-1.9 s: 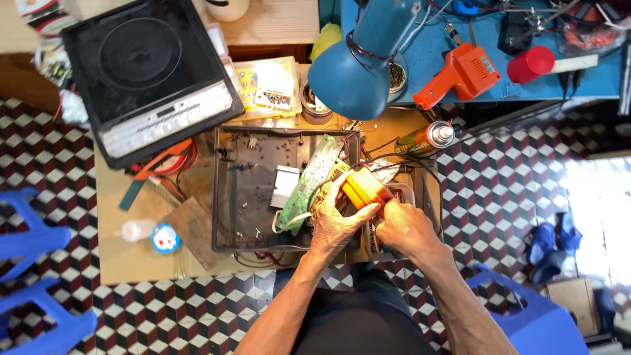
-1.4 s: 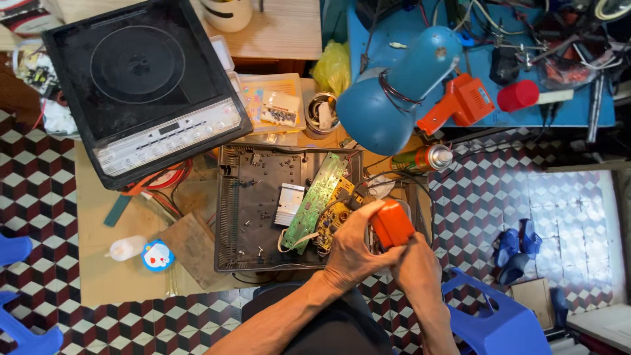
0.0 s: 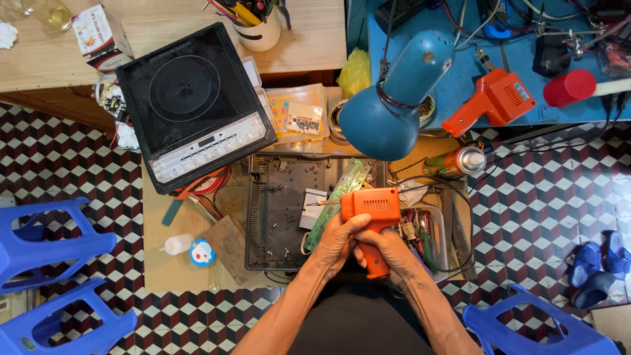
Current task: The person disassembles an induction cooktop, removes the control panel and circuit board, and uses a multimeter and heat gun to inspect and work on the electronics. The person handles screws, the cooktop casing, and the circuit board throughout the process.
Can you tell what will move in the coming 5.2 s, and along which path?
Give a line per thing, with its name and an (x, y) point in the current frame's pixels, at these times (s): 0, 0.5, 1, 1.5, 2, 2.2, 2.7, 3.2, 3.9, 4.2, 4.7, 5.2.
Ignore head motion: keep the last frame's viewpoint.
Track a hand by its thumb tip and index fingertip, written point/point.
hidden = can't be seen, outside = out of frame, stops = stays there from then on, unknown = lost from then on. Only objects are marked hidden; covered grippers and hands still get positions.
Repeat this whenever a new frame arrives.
orange soldering gun: (372, 210) (376, 194) (378, 195) (380, 200) (387, 208) (387, 208) (394, 210) (408, 212) (422, 218) (414, 216) (435, 210) (447, 221)
left hand: (363, 214)/(371, 204) (366, 195)/(378, 189) (376, 195)/(373, 190) (376, 204)/(379, 195) (381, 218)/(378, 206) (381, 217)/(382, 203) (387, 219)/(385, 202) (398, 225)/(398, 201) (415, 241)/(410, 209) (413, 242)/(407, 211) (340, 228)/(343, 220) (334, 226)/(338, 219)
right hand: (359, 231)/(354, 236) (361, 214)/(358, 222) (366, 214)/(358, 224) (367, 220)/(360, 227) (373, 230)/(364, 238) (372, 225)/(365, 236) (378, 227)/(368, 231) (390, 234)/(385, 226) (402, 237)/(395, 230) (400, 234)/(390, 234) (415, 228)/(406, 227) (432, 232)/(416, 226)

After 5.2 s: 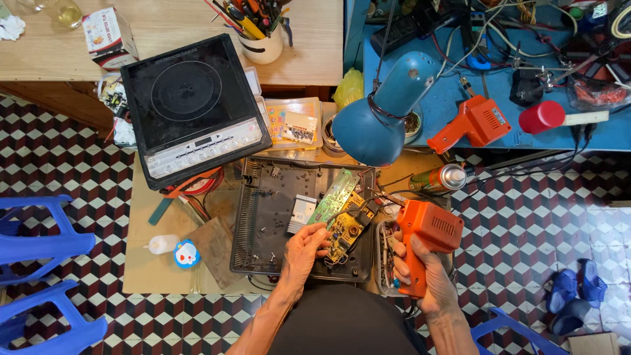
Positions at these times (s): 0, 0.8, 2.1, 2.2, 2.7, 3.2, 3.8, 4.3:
orange soldering gun: (429, 229) (472, 211) (469, 164) (452, 190) (397, 259) (387, 263) (386, 261) (380, 258)
small round tin of metal wool: (410, 122) (410, 122) hidden hidden (326, 214) (320, 218) stops
left hand: (321, 231)/(326, 225) (316, 239)/(318, 235) (388, 163)/(372, 149) (376, 170)/(358, 156) (337, 227)/(322, 201) (330, 233)/(318, 204) stops
right hand: (415, 238)/(400, 234) (435, 211)/(430, 215) (434, 176)/(437, 176) (419, 201)/(421, 200) (363, 269)/(369, 263) (353, 273)/(356, 269) (355, 270)/(358, 264) (349, 267)/(353, 263)

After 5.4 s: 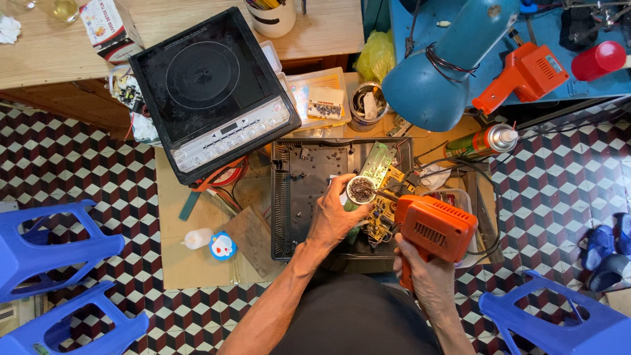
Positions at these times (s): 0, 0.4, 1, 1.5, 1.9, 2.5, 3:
orange soldering gun: (435, 230) (433, 230) (447, 230) (456, 242) (457, 247) (451, 252) (460, 255)
small round tin of metal wool: (361, 191) (358, 192) (321, 177) (310, 190) stops
left hand: (370, 204)/(355, 177) (370, 204)/(353, 179) (332, 190)/(315, 168) (315, 200)/(302, 179) (327, 205)/(322, 193) (338, 211)/(337, 213) (353, 218)/(348, 225)
right hand: (400, 242)/(401, 235) (400, 243)/(402, 237) (411, 239)/(408, 232) (420, 248)/(414, 245) (422, 253)/(415, 250) (416, 258)/(412, 254) (426, 260)/(424, 253)

